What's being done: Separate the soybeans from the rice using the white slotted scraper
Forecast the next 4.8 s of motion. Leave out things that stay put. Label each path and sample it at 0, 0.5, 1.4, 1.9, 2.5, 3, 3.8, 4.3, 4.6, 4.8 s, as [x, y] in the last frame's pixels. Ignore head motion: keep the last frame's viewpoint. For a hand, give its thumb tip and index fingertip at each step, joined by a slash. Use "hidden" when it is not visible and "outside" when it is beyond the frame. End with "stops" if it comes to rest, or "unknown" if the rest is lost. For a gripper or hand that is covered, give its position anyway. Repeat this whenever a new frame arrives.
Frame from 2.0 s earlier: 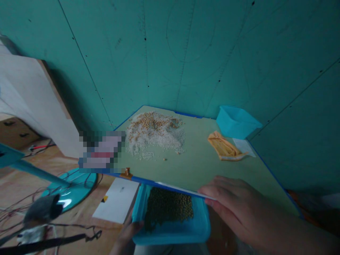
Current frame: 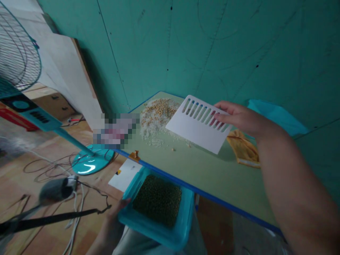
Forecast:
white slotted scraper: [201, 125] [197, 136] [196, 156] [190, 161] [210, 134] [207, 136] [199, 160] [194, 162] [188, 142] [168, 146]
blue plastic basket of soybeans: [158, 207] [159, 204] [165, 207] [165, 204] [167, 205] [166, 205] [168, 207] [167, 207] [166, 201] [167, 202]
left hand: [132, 197]/[136, 190] [132, 192]/[136, 182] [136, 193]/[138, 183] [134, 194]/[137, 187] [133, 195]/[133, 193] [137, 192]/[137, 184] [137, 193]/[141, 182] [139, 192]/[141, 181] [139, 195]/[139, 184] [142, 195]/[137, 183]
right hand: [212, 116]/[209, 116] [205, 127]/[203, 127] [205, 146]/[205, 144] [201, 153]/[202, 154] [219, 125]/[216, 126] [217, 126]/[214, 129] [210, 149]/[213, 148] [205, 155]/[205, 155] [196, 132]/[193, 135] [178, 132]/[177, 135]

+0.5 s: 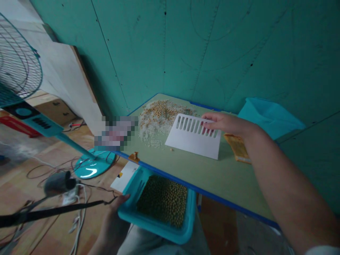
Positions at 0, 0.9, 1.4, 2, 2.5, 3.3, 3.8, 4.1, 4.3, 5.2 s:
white slotted scraper: [194, 136] [194, 155] [186, 160] [207, 133] [204, 135] [196, 159] [191, 161] [185, 141] [166, 147] [190, 134]
blue plastic basket of soybeans: [159, 204] [165, 207] [166, 204] [167, 205] [167, 205] [168, 207] [167, 207] [167, 201] [168, 202] [167, 198]
left hand: [132, 193]/[136, 183] [137, 194]/[138, 184] [135, 195]/[138, 188] [133, 196]/[133, 194] [138, 193]/[138, 186] [138, 194]/[141, 183] [139, 193]/[142, 182] [139, 196]/[140, 186] [142, 196]/[138, 184] [139, 198]/[145, 185]
right hand: [201, 127]/[200, 126] [202, 145]/[202, 143] [197, 152]/[198, 152] [215, 124]/[213, 125] [213, 125]/[211, 128] [207, 148]/[210, 147] [201, 154]/[202, 154] [191, 132]/[190, 134] [174, 132]/[174, 136] [196, 125]/[197, 128]

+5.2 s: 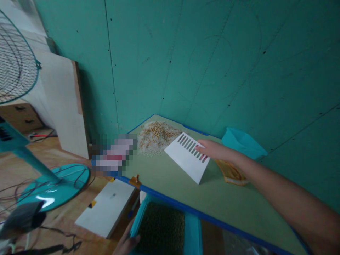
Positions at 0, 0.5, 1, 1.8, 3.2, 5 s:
white slotted scraper: [189, 157] [196, 155] [199, 154] [189, 151] [181, 138] [171, 151]
right hand: [195, 148]/[195, 151] [202, 147]/[202, 150] [205, 146]/[204, 148] [195, 146]/[196, 146] [191, 133]/[190, 137] [178, 143]/[176, 146]

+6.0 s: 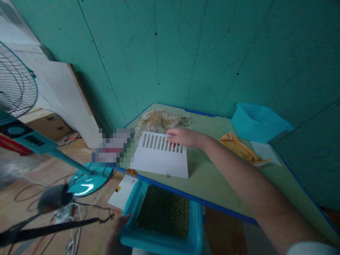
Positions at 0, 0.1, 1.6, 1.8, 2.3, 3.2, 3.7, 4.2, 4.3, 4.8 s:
white slotted scraper: [161, 154] [160, 159] [180, 142] [177, 145] [175, 146] [176, 144] [174, 146] [171, 149] [171, 150] [169, 151]
left hand: [133, 212]/[128, 215] [133, 211]/[128, 216] [128, 214]/[123, 214] [129, 214]/[128, 209] [129, 209]/[130, 204] [124, 212]/[128, 206] [127, 212]/[131, 204] unknown
right hand: [167, 141]/[169, 144] [167, 144]/[168, 146] [184, 134]/[181, 133] [182, 136]/[179, 135] [179, 138]/[177, 136] [182, 136]/[179, 134] [180, 138]/[177, 136] [176, 140]/[172, 138] stops

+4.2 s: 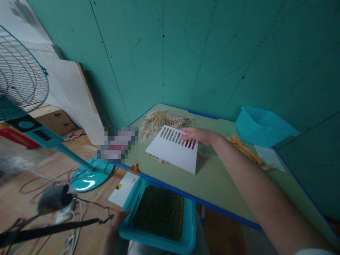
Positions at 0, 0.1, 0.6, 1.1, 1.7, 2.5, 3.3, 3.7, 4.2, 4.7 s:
white slotted scraper: [174, 149] [174, 150] [172, 151] [170, 152] [170, 155] [169, 157] [169, 158] [169, 160] [163, 171] [172, 153]
blue plastic basket of soybeans: [159, 215] [159, 215] [159, 214] [158, 215] [157, 213] [156, 211] [158, 214] [160, 215] [165, 219] [157, 212]
right hand: [180, 140]/[175, 138] [179, 140]/[175, 138] [178, 142]/[175, 140] [177, 142]/[173, 141] [176, 144]/[171, 143] [175, 147]/[172, 146] [175, 147]/[173, 147] [174, 150]/[172, 149] [167, 159]/[165, 158] [179, 142]/[175, 140]

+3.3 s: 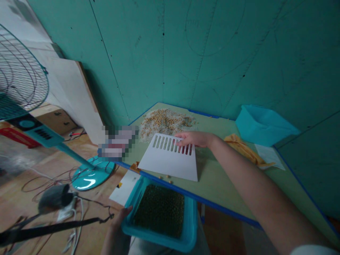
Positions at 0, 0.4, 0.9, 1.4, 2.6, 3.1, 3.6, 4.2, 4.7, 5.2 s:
white slotted scraper: [169, 157] [169, 159] [163, 170] [173, 151] [171, 162] [181, 132] [173, 166] [186, 136] [177, 152] [202, 143]
blue plastic basket of soybeans: [159, 211] [160, 213] [165, 217] [157, 209] [155, 208] [155, 209] [155, 209] [155, 210] [156, 213] [162, 210]
right hand: [175, 146]/[173, 145] [174, 148]/[172, 147] [167, 157]/[165, 156] [179, 141]/[175, 139] [177, 151]/[173, 149] [189, 125]/[184, 122] [179, 155]/[175, 152] [191, 130]/[188, 127] [181, 144]/[180, 142] [206, 139]/[206, 136]

